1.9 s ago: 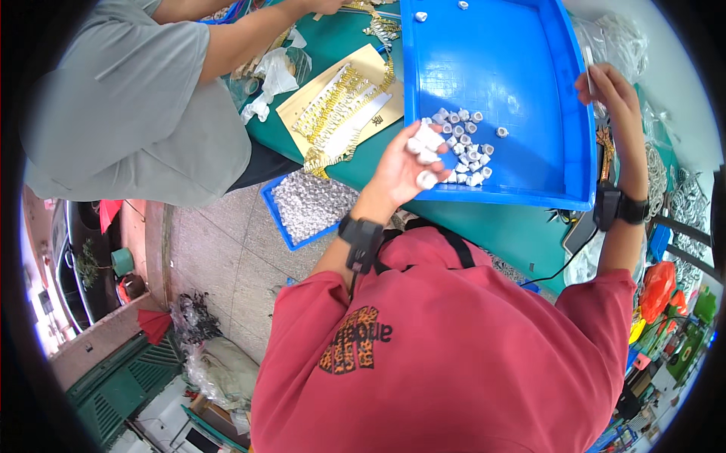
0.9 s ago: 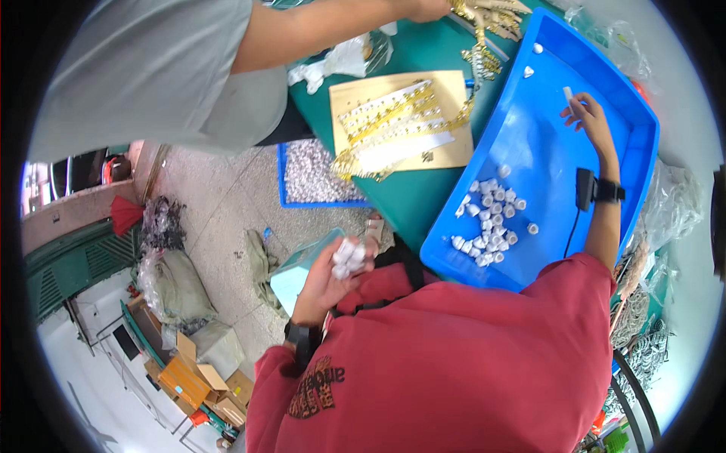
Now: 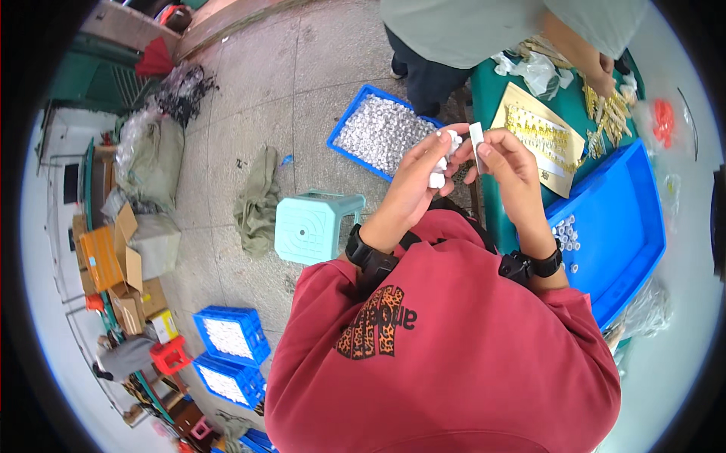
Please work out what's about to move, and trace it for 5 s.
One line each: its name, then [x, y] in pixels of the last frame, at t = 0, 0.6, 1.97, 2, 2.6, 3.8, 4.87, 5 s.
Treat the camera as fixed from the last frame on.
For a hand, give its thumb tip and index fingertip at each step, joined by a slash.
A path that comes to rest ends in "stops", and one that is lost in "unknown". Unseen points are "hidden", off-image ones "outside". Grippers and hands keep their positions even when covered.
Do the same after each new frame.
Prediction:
handful of small white plastic parts: [445, 155] [452, 159] [457, 145] [457, 145] [448, 181] [453, 165] [427, 147] [431, 148]
thin metal blade: [478, 144] [477, 129] [500, 133] [502, 134] [494, 164] [482, 148] [470, 132] [463, 136]
left hand: [444, 135]/[465, 132] [438, 140]/[457, 136] [464, 142]/[463, 127] [464, 142]/[462, 126] [444, 145]/[463, 178] [461, 172]/[465, 141] [425, 130]/[435, 121] [434, 129]/[442, 126]
right hand: [483, 148]/[477, 148] [484, 131]/[478, 136] [498, 138]/[490, 132] [504, 139]/[495, 132] [484, 165]/[483, 160] [488, 151]/[477, 144] [476, 132]/[468, 130] [469, 139]/[462, 138]

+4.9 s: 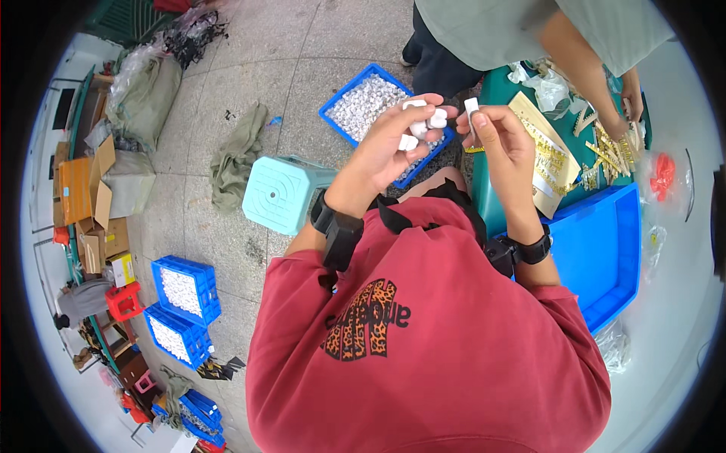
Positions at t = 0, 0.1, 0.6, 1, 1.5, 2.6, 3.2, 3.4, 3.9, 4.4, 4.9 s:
handful of small white plastic parts: [422, 125] [427, 124] [438, 120] [443, 128] [442, 132] [438, 147] [444, 130] [444, 135] [441, 140] [432, 102] [434, 115]
thin metal blade: [473, 118] [464, 120] [496, 124] [485, 127] [485, 130] [490, 143] [493, 137] [490, 138] [488, 137] [508, 122] [476, 117]
left hand: [425, 106]/[436, 101] [435, 104]/[444, 104] [454, 128]/[452, 105] [466, 150]/[462, 114] [468, 154]/[462, 117] [450, 120]/[474, 121] [454, 145]/[464, 118] [455, 154]/[461, 115] [459, 155]/[460, 120] [451, 111]/[452, 88] [441, 80]/[464, 94]
right hand: [479, 119]/[471, 116] [471, 123]/[463, 122] [503, 123]/[488, 123] [490, 133]/[481, 129] [490, 134]/[482, 130] [484, 142]/[483, 138] [497, 139]/[490, 134] [494, 142]/[487, 134] [489, 143]/[484, 135] [511, 123]/[501, 114] [479, 118]/[473, 117]

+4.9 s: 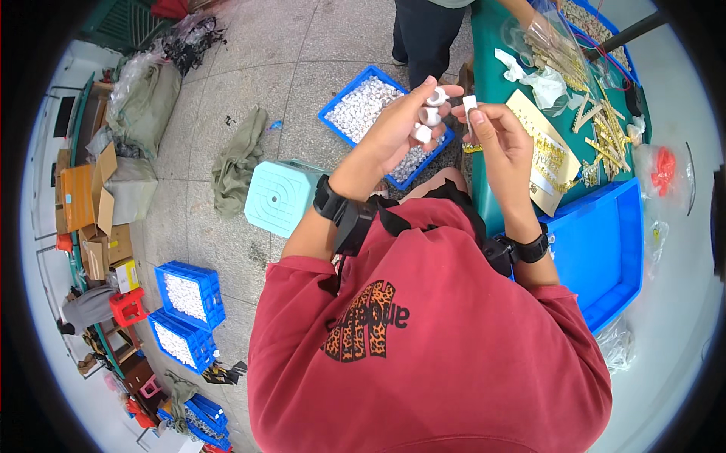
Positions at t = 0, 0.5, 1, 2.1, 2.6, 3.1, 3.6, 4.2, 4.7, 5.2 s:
handful of small white plastic parts: [430, 116] [447, 126] [446, 130] [445, 134] [434, 144] [444, 141] [447, 140] [423, 92] [439, 120] [455, 136]
thin metal blade: [471, 116] [485, 117] [489, 127] [490, 130] [497, 165] [491, 137] [487, 134] [506, 116] [485, 124] [486, 131]
left hand: [435, 81]/[459, 93] [459, 110]/[470, 97] [465, 151]/[464, 112] [468, 154]/[463, 113] [426, 108]/[444, 143] [468, 159]/[466, 131] [470, 156]/[468, 128] [434, 81]/[422, 64] [458, 133]/[455, 94] [469, 154]/[465, 119]
right hand: [474, 117]/[468, 116] [489, 123]/[483, 117] [498, 132]/[484, 125] [493, 137]/[484, 129] [477, 158]/[482, 155] [494, 140]/[488, 137] [489, 139]/[484, 131] [511, 118]/[500, 113] [487, 130]/[480, 123] [487, 137]/[480, 133]

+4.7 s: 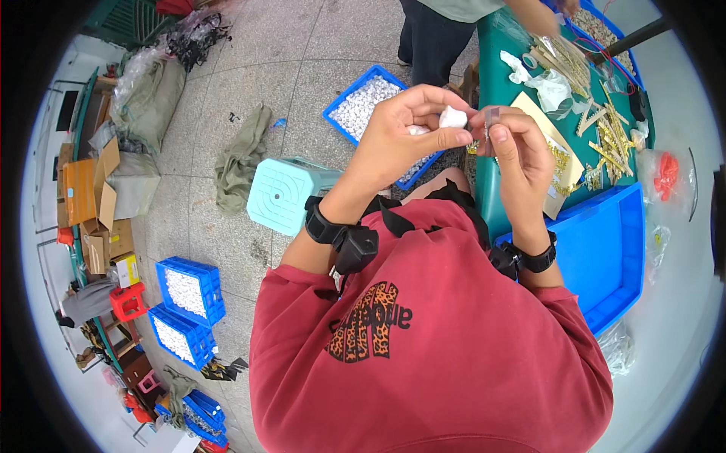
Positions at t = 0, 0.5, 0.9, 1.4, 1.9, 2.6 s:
handful of small white plastic parts: [445, 121] [461, 137] [462, 140] [462, 143] [463, 133] [465, 143]
thin metal blade: [491, 126] [492, 133] [491, 135] [498, 138] [490, 161] [496, 144]
left hand: [464, 134]/[462, 95] [474, 156]/[472, 120] [477, 159]/[468, 119] [477, 163]/[470, 125] [469, 145]/[477, 129] [462, 166]/[463, 121]
right hand: [492, 132]/[486, 125] [492, 140]/[486, 135] [491, 142]/[486, 134] [500, 144]/[492, 135] [492, 156]/[491, 150] [503, 150]/[492, 145]

